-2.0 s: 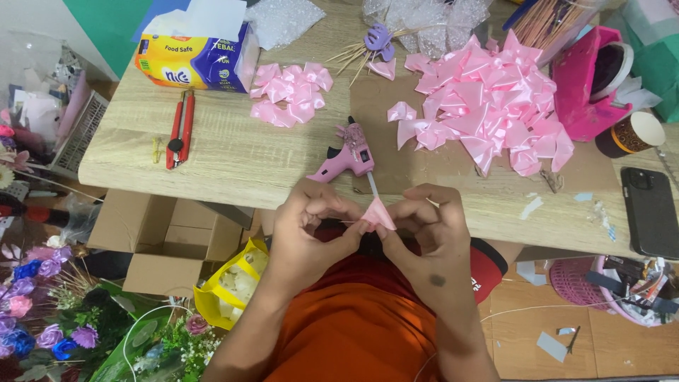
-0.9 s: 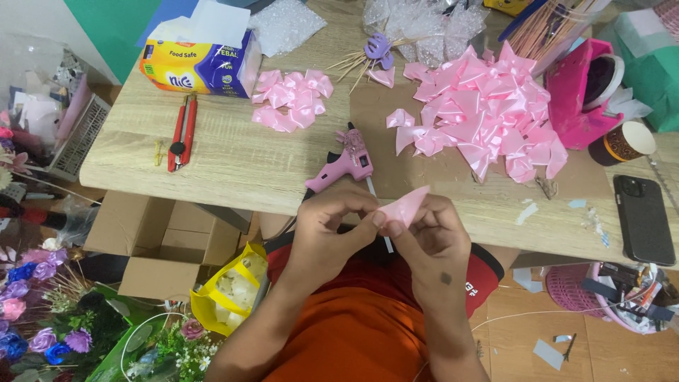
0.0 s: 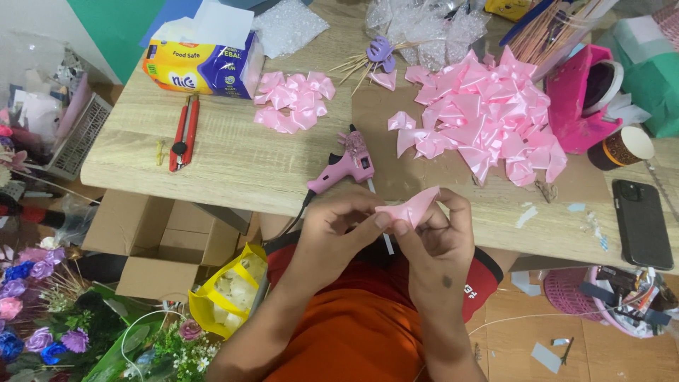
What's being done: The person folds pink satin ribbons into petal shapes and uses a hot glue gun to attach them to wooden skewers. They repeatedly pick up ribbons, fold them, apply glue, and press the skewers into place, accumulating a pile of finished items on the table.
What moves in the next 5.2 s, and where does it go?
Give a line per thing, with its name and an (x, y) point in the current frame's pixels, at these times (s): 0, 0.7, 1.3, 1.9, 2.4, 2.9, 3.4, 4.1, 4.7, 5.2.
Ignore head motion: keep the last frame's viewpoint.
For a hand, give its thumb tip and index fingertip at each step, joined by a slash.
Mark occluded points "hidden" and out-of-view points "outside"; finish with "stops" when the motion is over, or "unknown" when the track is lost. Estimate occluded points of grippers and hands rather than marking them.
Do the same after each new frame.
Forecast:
pink satin ribbon petal: (412, 208) (407, 210) (412, 214) (412, 215) (404, 209) (400, 215) (383, 212) (374, 210) (372, 211) (368, 216)
left hand: (389, 217)/(393, 208) (383, 218)/(384, 215) (384, 229)/(389, 209) (362, 195)/(383, 202) (378, 210)/(386, 207) (388, 228)/(394, 203) (389, 223)/(392, 219) (388, 222)/(388, 221) (386, 222)/(387, 223) (388, 226)/(386, 227)
right hand: (394, 220)/(427, 188) (385, 227)/(424, 186) (391, 226)/(431, 187) (392, 225)/(432, 193) (392, 222)/(425, 192) (426, 210)/(445, 190) (416, 217)/(386, 219) (393, 214)/(386, 213) (392, 212)/(386, 209) (388, 213)/(382, 213)

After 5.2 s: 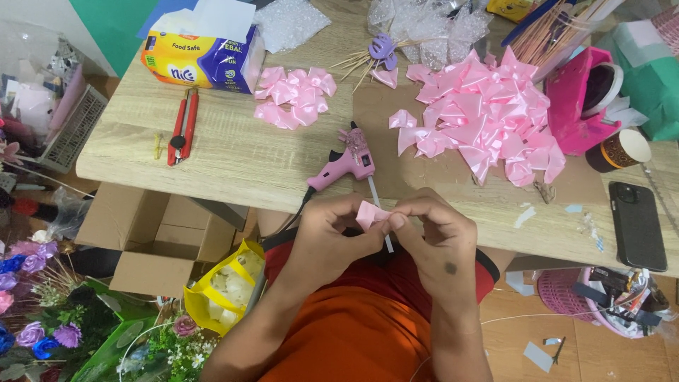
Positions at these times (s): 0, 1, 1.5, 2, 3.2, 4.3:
pink satin ribbon petal: (371, 215) (383, 195) (379, 205) (395, 202) hidden hidden
left hand: (391, 225)/(389, 227) (371, 202)/(377, 200) (361, 207)/(368, 206) (371, 211)/(380, 204) (302, 74)/(284, 88) (399, 144)/(385, 121)
right hand: (392, 213)/(385, 213) (398, 202)/(391, 200) (381, 218)/(379, 212) (391, 214)/(391, 220) (416, 119)/(418, 110) (556, 171)/(555, 170)

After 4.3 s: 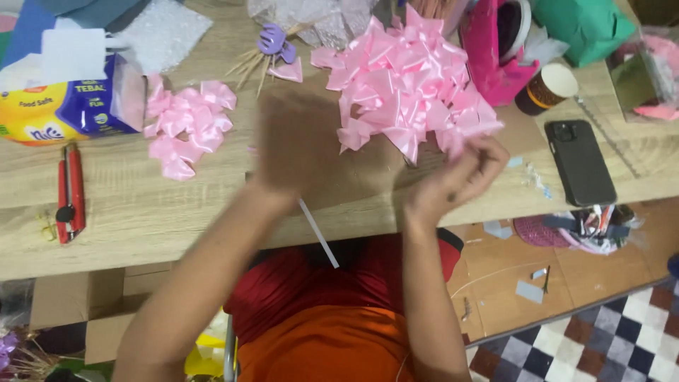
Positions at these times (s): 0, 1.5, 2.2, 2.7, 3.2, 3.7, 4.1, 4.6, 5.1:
pink satin ribbon petal: hidden hidden (450, 145) (384, 172) (356, 203) (323, 267) (313, 283) (311, 290) (315, 278)
left hand: (314, 146)/(292, 124) (376, 145)/(380, 117) (314, 112)/(333, 113) (305, 107)/(300, 120) (366, 191)/(324, 199) (314, 253)/(317, 234) (302, 263)/(308, 249) (303, 269)/(308, 263) (303, 258)/(306, 255)
right hand: (471, 141)/(469, 141) (459, 141)/(467, 154) (434, 148)/(441, 156) (394, 176)/(392, 163) (371, 197)/(378, 184) (333, 247)/(328, 234) (325, 258)/(314, 272) (318, 265)/(310, 281) (325, 260)/(320, 245)

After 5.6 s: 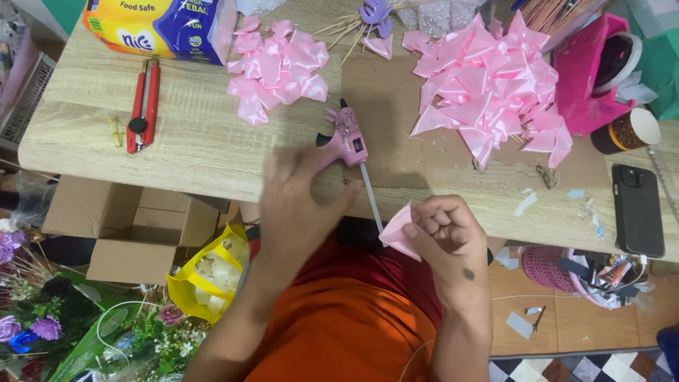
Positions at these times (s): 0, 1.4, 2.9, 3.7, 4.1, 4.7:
pink satin ribbon petal: (400, 232) (409, 173) (408, 167) (394, 178) stops
pink hot glue gun: (343, 144) (377, 162) (209, 60) (353, 157) (360, 162) (333, 140)
left hand: (354, 187)/(340, 161) (392, 173)/(349, 187) (237, 81)/(278, 85) (365, 172)/(334, 186) (376, 178)/(320, 183) (356, 155)/(359, 146)
right hand: (407, 227)/(418, 212) (412, 178)/(412, 178) (424, 182)/(422, 175) (416, 183)/(400, 168) (416, 186)/(399, 170) (412, 184)/(402, 176)

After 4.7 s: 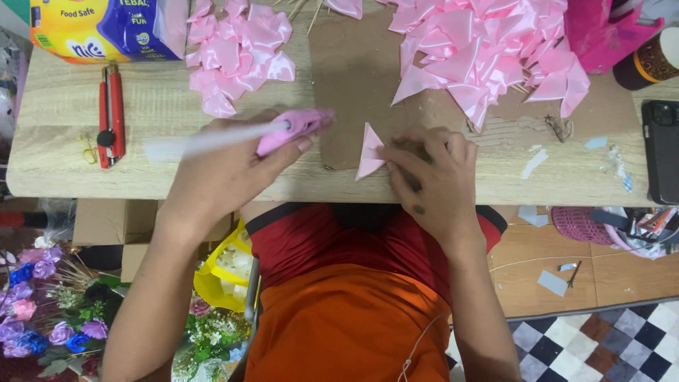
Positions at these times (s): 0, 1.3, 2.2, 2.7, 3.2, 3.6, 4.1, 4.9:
pink satin ribbon petal: (370, 152) (390, 192) (390, 191) (385, 185) (386, 184) (389, 191) (386, 193) (392, 208)
pink hot glue gun: (291, 126) (310, 129) stops
left hand: (311, 142)/(321, 129) (373, 229)/(360, 229) (373, 237)/(355, 236) (370, 226)/(358, 227) (370, 222)/(354, 223) (366, 222)/(328, 212) (367, 221)/(328, 200) (373, 224)/(376, 220)
right hand: (391, 161)/(379, 154) (411, 216)/(406, 212) (387, 231)/(395, 223) (380, 225)/(388, 218) (382, 219)/(407, 224) (382, 216)/(434, 176) (377, 221)/(421, 179) (413, 195)/(414, 151)

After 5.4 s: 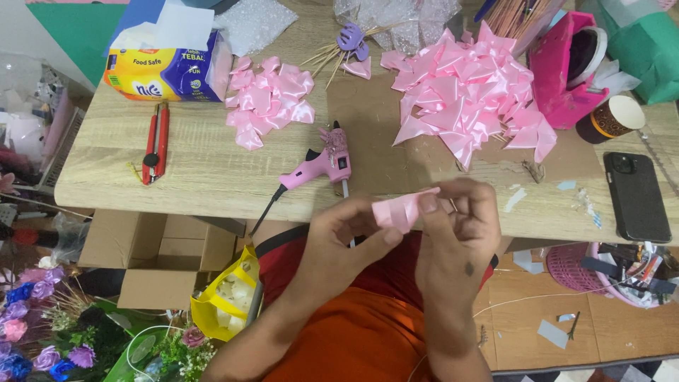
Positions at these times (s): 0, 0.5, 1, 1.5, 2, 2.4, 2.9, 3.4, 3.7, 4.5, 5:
pink satin ribbon petal: (400, 210) (390, 206) (382, 200) (377, 201) (370, 204) (373, 203) (368, 207) (382, 197) (384, 198) (376, 193) (374, 222)
left hand: (402, 234)/(398, 213) (397, 218)/(396, 210) (390, 215)/(391, 209) (391, 210)/(392, 206) (388, 214)/(389, 208) (395, 220)/(394, 209) (390, 218)/(389, 219) (377, 209)/(379, 208) (378, 214)/(378, 213) (378, 203)/(383, 195) (372, 228)/(381, 229)
right hand: (428, 197)/(442, 187) (448, 213)/(428, 197) (415, 202)/(404, 198) (425, 203)/(383, 211) (392, 211)/(387, 201) (392, 204)/(392, 197) (392, 212)/(392, 206) (404, 203)/(397, 201) (385, 208)/(382, 209) (387, 211)/(382, 222) (383, 226)/(383, 228)

